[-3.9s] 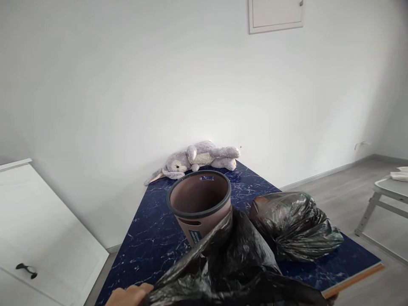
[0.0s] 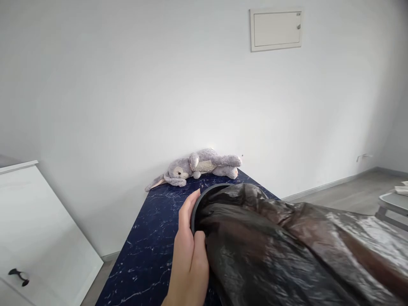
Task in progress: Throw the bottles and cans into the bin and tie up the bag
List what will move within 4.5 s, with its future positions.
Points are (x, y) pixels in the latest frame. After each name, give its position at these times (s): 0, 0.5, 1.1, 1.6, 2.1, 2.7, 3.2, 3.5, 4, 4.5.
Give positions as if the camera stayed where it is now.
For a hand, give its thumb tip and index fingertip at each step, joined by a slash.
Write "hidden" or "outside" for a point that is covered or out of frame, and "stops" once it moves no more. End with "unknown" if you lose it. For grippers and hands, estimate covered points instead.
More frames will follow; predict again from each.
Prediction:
brown plastic waste bin: (226, 242) (228, 242) (201, 239) (199, 242) (199, 242) hidden hidden hidden (202, 231) (226, 192)
black plastic bin liner: hidden hidden (232, 226) (211, 224) (210, 231) (203, 233) (209, 233) (208, 235) (202, 218) (226, 180)
left hand: (198, 221)/(197, 193) (200, 228)/(199, 198) (173, 207)/(171, 192) (178, 207)/(187, 188) (168, 229)/(181, 228) (171, 203)/(164, 212) (174, 203)/(172, 206) (175, 229)/(160, 197) (203, 261)/(187, 229) (189, 247)/(185, 236)

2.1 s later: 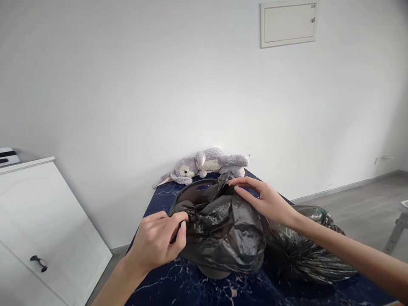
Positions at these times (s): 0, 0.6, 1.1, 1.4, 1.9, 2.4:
brown plastic waste bin: (213, 238) hidden hidden hidden (210, 228) (234, 191)
black plastic bin liner: (220, 228) (211, 230) (216, 230) (217, 232) (209, 216) (233, 178)
left hand: (178, 225)/(190, 224) (181, 199)/(174, 208) (182, 200)/(179, 203) (184, 224)/(169, 193) (210, 258)/(194, 226) (196, 244)/(191, 232)
right hand: (237, 188)/(230, 186) (220, 177)/(222, 179) (220, 182)/(223, 182) (224, 223)/(214, 194) (214, 229)/(214, 209) (235, 186)/(239, 168)

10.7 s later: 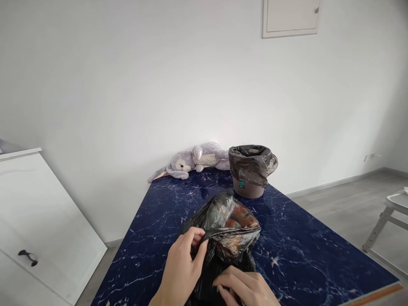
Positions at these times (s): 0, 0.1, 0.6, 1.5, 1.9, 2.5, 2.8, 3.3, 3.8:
translucent black garbage bag: (226, 238) (227, 236) (216, 237) (219, 236) (219, 240) (218, 244) (216, 247) (216, 249) (213, 239)
clear plastic bottle with teal cap: hidden hidden (202, 250) (193, 257) (159, 249) (132, 231) (127, 231) stops
left hand: (205, 238)/(206, 240) (205, 229)/(207, 228) (216, 277)/(229, 272) (189, 261)/(188, 252) (135, 257)/(136, 242) (113, 205)/(113, 206) (121, 207)/(117, 205) (120, 243)/(99, 234) (204, 271)/(209, 254)
right hand: (221, 281)/(212, 280) (223, 271)/(210, 262) (221, 233)/(206, 222) (236, 258)/(225, 249) (240, 265)/(231, 255) (245, 272)/(236, 259) (245, 270)/(238, 259) (245, 271)/(238, 250) (235, 260)/(224, 235)

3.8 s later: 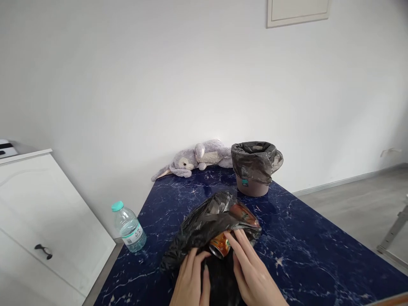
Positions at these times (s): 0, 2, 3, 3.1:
left hand: (204, 270)/(210, 253) (110, 226)/(80, 247) (201, 275)/(212, 269) (203, 263)/(209, 244)
right hand: (236, 259)/(224, 234) (217, 243)/(212, 225) (229, 232)/(223, 217) (233, 231)/(228, 222)

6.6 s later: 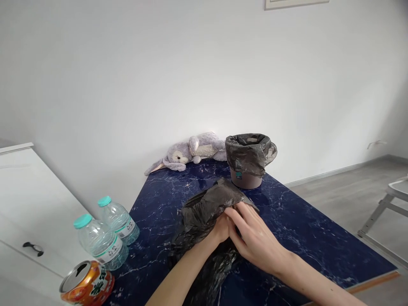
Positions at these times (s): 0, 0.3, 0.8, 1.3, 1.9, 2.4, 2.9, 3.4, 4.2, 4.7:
translucent black garbage bag: (214, 221) (219, 217) (218, 242) (217, 245) (218, 251) (228, 251) (238, 257) (238, 251) (238, 254) (262, 256)
orange soda can: (235, 235) (234, 244) (140, 241) (139, 242) (133, 241) stops
left hand: (232, 219)/(241, 203) (234, 262)/(237, 227) (150, 243)/(128, 227) (148, 241)/(126, 226) (165, 266)/(159, 242) (190, 293)/(188, 261) (210, 280)/(220, 272) (216, 233)/(212, 211) (194, 239)/(200, 234) (189, 248)/(194, 238)
right hand: (230, 223)/(221, 215) (237, 198)/(235, 199) (242, 216)/(239, 215) (245, 223)/(241, 223) (261, 234)/(252, 221) (265, 224)/(263, 218) (298, 212)/(296, 208) (271, 248)/(261, 231) (249, 236)/(246, 212) (303, 215)/(297, 205)

